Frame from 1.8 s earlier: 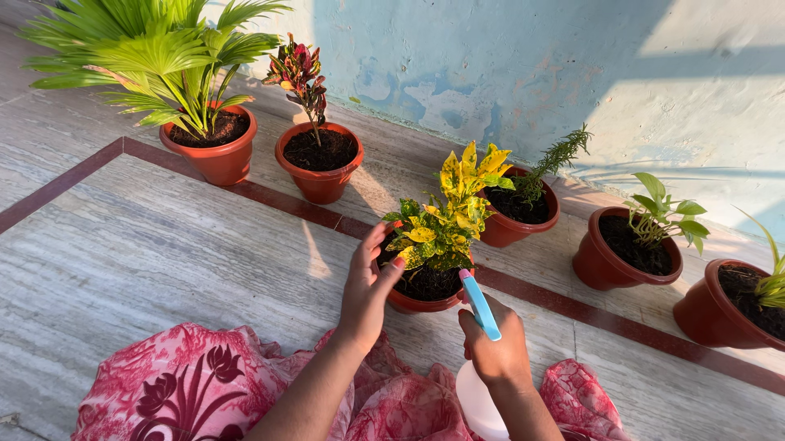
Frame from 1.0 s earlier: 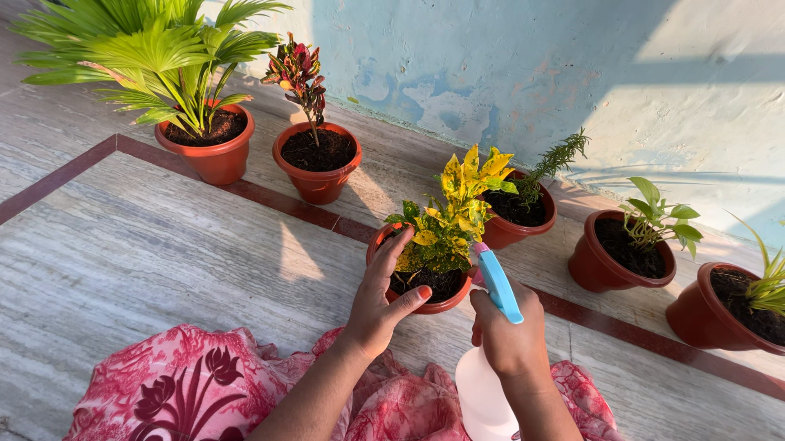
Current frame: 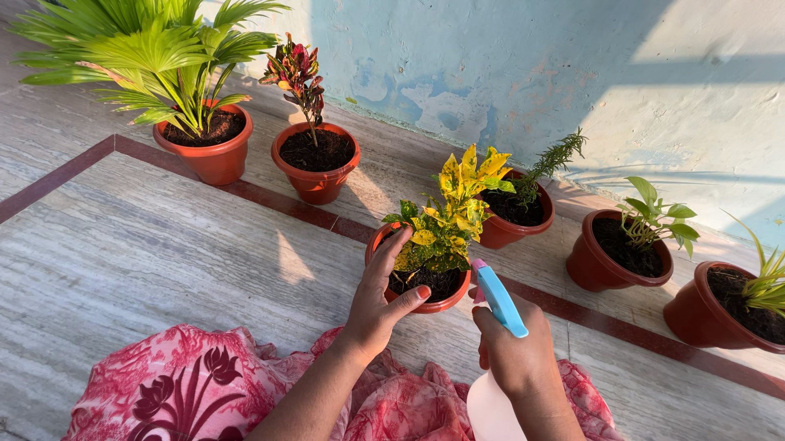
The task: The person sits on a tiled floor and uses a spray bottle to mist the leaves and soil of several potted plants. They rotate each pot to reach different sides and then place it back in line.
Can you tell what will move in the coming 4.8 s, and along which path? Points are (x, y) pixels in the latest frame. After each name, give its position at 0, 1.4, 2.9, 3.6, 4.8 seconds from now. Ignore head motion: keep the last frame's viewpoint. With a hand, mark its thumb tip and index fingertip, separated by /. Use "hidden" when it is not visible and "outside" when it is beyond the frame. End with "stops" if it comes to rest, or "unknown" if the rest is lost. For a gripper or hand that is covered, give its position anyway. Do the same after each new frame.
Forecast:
spray bottle with blue head: (498, 365) (484, 368) (495, 334) (484, 346) (474, 341)
pot with yellow-leaved croton: (418, 267) (418, 267) (418, 262) (421, 257) (432, 218)
left hand: (428, 290)/(405, 229) (361, 253)/(359, 246) (388, 295)/(386, 296) (385, 286)/(382, 286) (394, 252)/(381, 248)
right hand: (476, 305)/(474, 303) (481, 343)/(470, 307) (493, 321)/(499, 288) (484, 327)/(477, 298) (465, 320)/(464, 292)

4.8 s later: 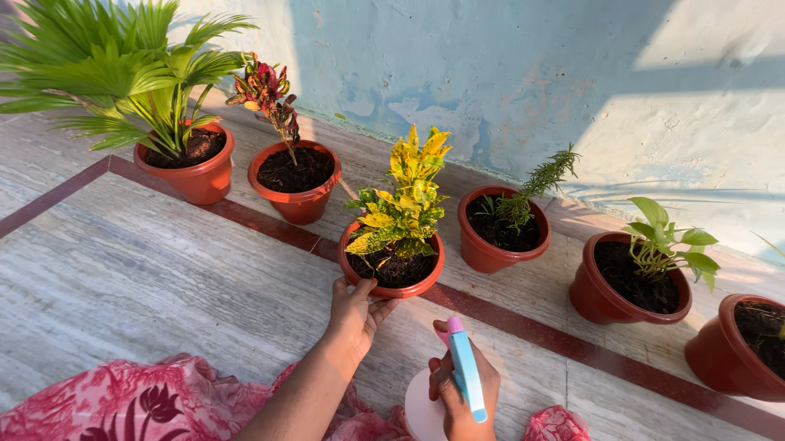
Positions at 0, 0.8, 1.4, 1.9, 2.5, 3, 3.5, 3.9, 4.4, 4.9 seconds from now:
spray bottle with blue head: (446, 386) (438, 381) (440, 377) (439, 376) (440, 377) (433, 394) (442, 425) (465, 433) (476, 438) (481, 434)
pot with yellow-leaved croton: (391, 250) (393, 218) (395, 197) stops
pot with red-leaved croton: (294, 172) (294, 172) (294, 172) (294, 172) (296, 174) (301, 193) (328, 239) (358, 276) (373, 322) (386, 322)
left hand: (372, 278)/(361, 274) (376, 243)/(366, 240) (384, 221)/(365, 216) (344, 210)/(333, 226) (289, 192)/(283, 200) (295, 214)/(281, 209) (316, 266)/(319, 269) (346, 306)/(349, 308) (356, 351)/(345, 344) (363, 353)/(353, 336)
right hand: (434, 363)/(441, 328) (419, 351)/(432, 327) (422, 355)/(435, 330) (421, 355)/(434, 328) (423, 355)/(437, 328) (429, 375)/(420, 334) (413, 407)/(413, 352) (413, 417)/(414, 363) (425, 407)/(433, 367) (426, 407)/(442, 379)

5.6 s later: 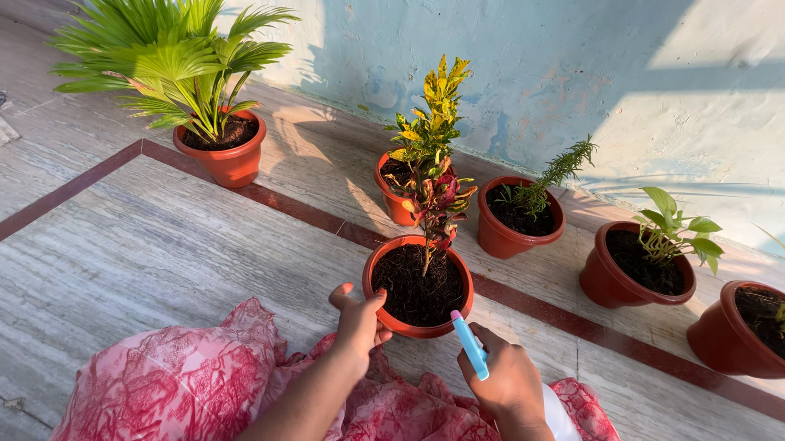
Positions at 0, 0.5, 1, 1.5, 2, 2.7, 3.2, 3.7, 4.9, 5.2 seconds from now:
left hand: (385, 295)/(354, 287) (391, 309)/(367, 296) (371, 282)/(354, 254) (396, 313)/(361, 287) (393, 295)/(357, 276) (390, 300)/(372, 270) (420, 317)/(370, 302) (393, 303)/(375, 264) (410, 316)/(368, 298) (396, 308)/(371, 273)

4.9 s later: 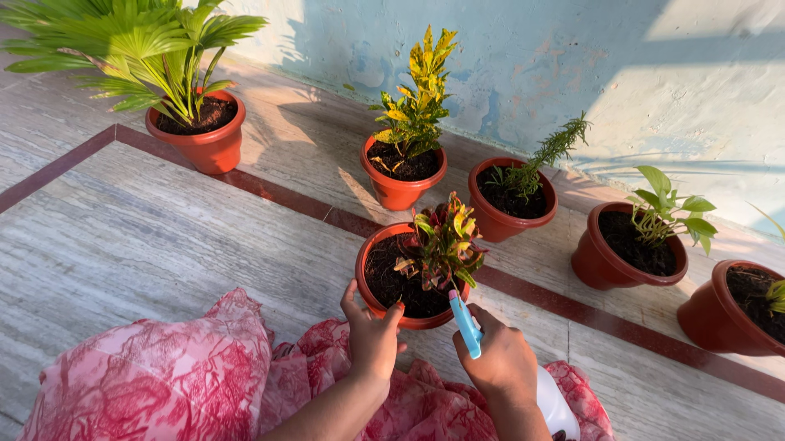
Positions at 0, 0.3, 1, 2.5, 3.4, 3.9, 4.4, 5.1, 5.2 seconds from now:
spray bottle with blue head: (507, 372) (507, 373) (510, 373) (474, 377) (478, 376) (486, 375) (490, 372) (483, 376) (483, 377)
left hand: (398, 305)/(355, 287) (384, 297)/(358, 261) (377, 273)/(367, 273) (377, 272)/(368, 276) (374, 273)/(369, 277) (374, 272)/(373, 278) (405, 300)/(400, 295) (383, 276)/(377, 287) (383, 282)/(381, 284)
right hand: (462, 335)/(467, 309) (461, 338)/(468, 313) (467, 334)/(474, 307) (450, 344)/(450, 313) (457, 342)/(458, 306) (471, 346)/(465, 309) (478, 339)/(474, 312) (469, 348)/(463, 314) (468, 349)/(462, 317)

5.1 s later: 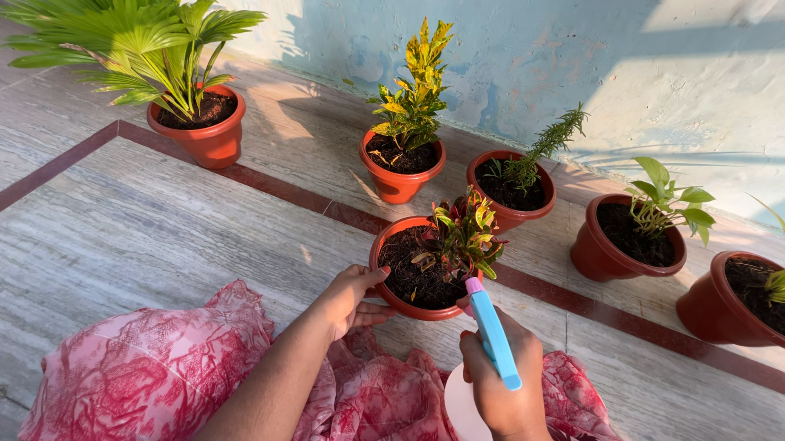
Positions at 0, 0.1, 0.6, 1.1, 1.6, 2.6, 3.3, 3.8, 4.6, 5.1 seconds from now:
spray bottle with blue head: (482, 366) (482, 367) (485, 367) (484, 363) (478, 362) (473, 357) (472, 353) stops
pot with red-leaved croton: (426, 266) (425, 267) (428, 265) (428, 263) (429, 261) (429, 261) (426, 252) (425, 251) (412, 254) (411, 253)
left hand: (384, 269)/(379, 280) (384, 275)/(383, 277) (394, 280)/(392, 278) (393, 273)/(395, 275) (394, 273)/(394, 275) (395, 273)/(394, 276) (372, 251)/(370, 250) (399, 274)/(396, 281) (366, 252)/(364, 250) (398, 285)/(380, 279)
right hand: (468, 339)/(463, 305) (467, 340)/(461, 308) (473, 335)/(468, 318) (474, 331)/(470, 329) (465, 330)/(462, 306) (456, 308)/(454, 303) (445, 308)/(449, 308) (445, 305)/(451, 296) (451, 305)/(452, 317) (448, 303)/(450, 311)

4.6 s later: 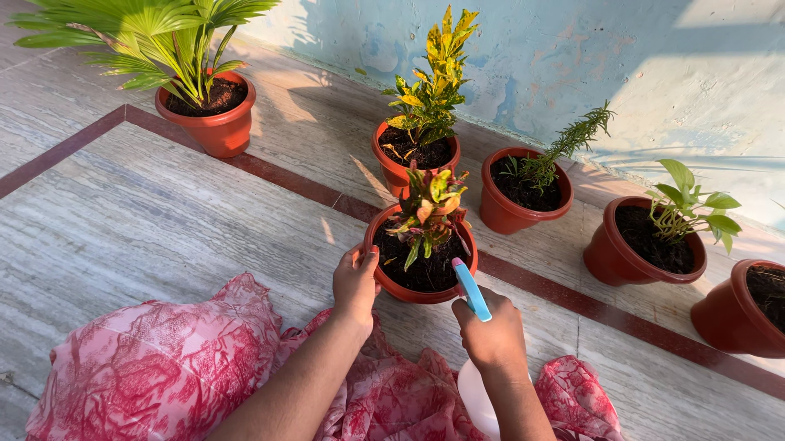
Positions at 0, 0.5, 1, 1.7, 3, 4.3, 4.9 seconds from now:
pot with red-leaved croton: (421, 250) (420, 249) (427, 266) (426, 266) (420, 248) stops
left hand: (374, 246)/(372, 244) (406, 281)/(387, 274) (383, 266)/(385, 241) (408, 298)/(390, 285) (376, 251)/(372, 237) (398, 274)/(376, 239) (398, 274)/(376, 238)
right hand: (461, 303)/(461, 315) (458, 302)/(459, 309) (460, 300)/(457, 291) (462, 299)/(460, 289) (443, 311)/(446, 306) (453, 304)/(458, 315) (442, 311)/(445, 298)

